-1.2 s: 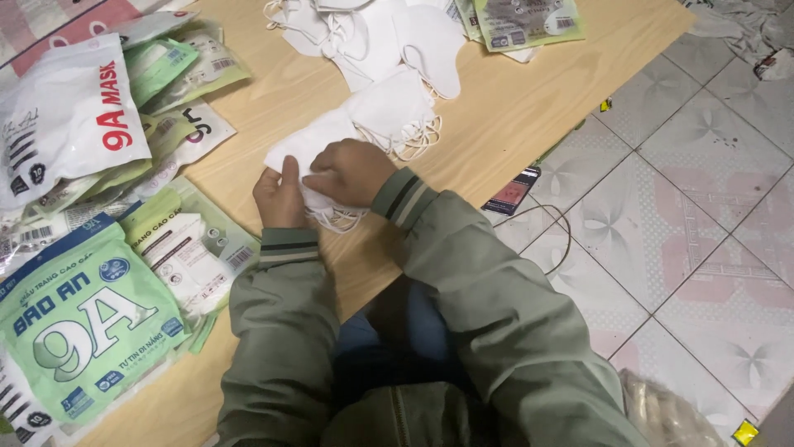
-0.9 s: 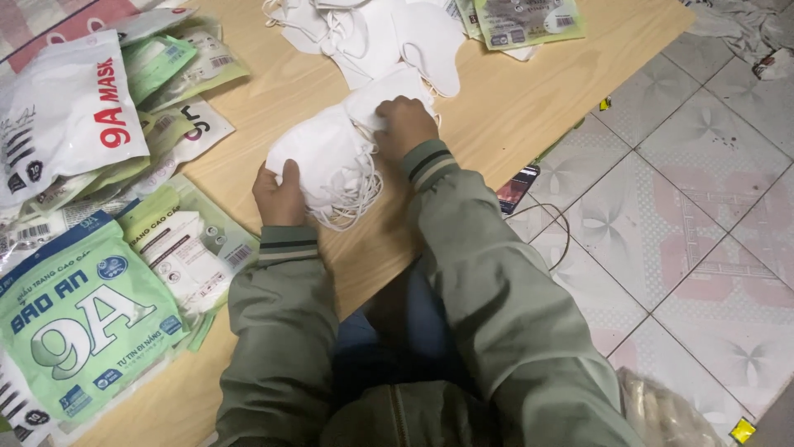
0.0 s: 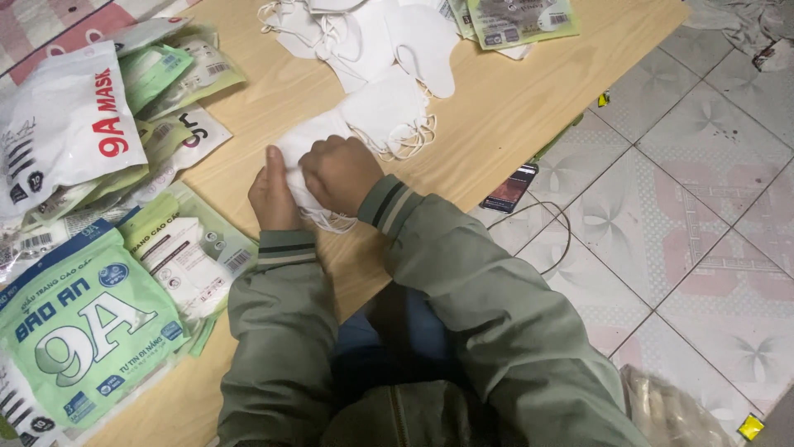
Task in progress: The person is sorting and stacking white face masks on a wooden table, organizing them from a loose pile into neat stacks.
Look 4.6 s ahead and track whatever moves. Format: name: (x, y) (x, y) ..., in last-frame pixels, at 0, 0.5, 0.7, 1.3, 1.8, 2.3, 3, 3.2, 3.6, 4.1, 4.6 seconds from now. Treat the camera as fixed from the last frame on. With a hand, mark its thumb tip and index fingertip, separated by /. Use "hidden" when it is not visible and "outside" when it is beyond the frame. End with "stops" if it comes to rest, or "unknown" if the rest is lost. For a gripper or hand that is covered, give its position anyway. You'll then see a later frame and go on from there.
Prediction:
white folded face mask: (385, 102) (385, 102) (379, 96) (302, 146) (315, 151) (315, 151) (315, 151) (315, 151) (315, 151) hidden hidden
white folded face mask: hidden hidden hidden (380, 101) (380, 101) (381, 97) (379, 92) (382, 90) (323, 122) (314, 148) (314, 148)
white folded face mask: hidden hidden hidden hidden hidden hidden hidden hidden (382, 99) (382, 99) (375, 79)
left hand: (272, 154)/(291, 157) (283, 165)/(250, 144) (286, 166)/(279, 148) (280, 159)/(286, 159) (294, 157)/(275, 145) (295, 167)/(295, 156) (296, 166)/(297, 155) (297, 165)/(297, 155) (270, 147)/(297, 155) (292, 160)/(286, 152) (293, 165)/(278, 142)
right hand: (307, 176)/(303, 170) (377, 141)/(379, 120) (382, 124)/(381, 116) (305, 179)/(306, 175) (385, 136)/(383, 120) (389, 133)/(389, 128) (393, 112)/(394, 106) (391, 107)/(390, 104) (335, 138)/(332, 135) (387, 139)/(384, 114) (395, 98)/(394, 93)

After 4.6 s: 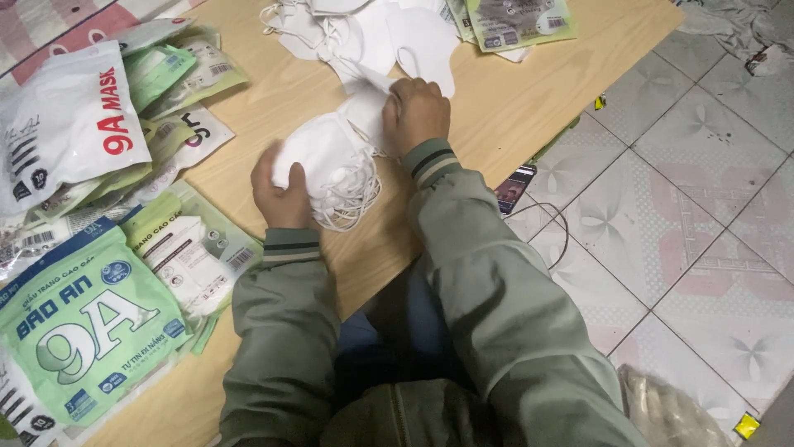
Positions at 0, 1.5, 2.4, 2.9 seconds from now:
white folded face mask: (375, 82) (312, 147) hidden hidden
white folded face mask: hidden (383, 104) (311, 147) (311, 147)
white folded face mask: hidden hidden (377, 108) (386, 58)
left hand: (293, 167)/(278, 144) (290, 166)/(294, 156) (287, 159)/(288, 155) (289, 164)/(263, 140)
right hand: (394, 101)/(394, 96) (389, 109)/(387, 108) (390, 117)/(410, 93) (404, 77)/(407, 83)

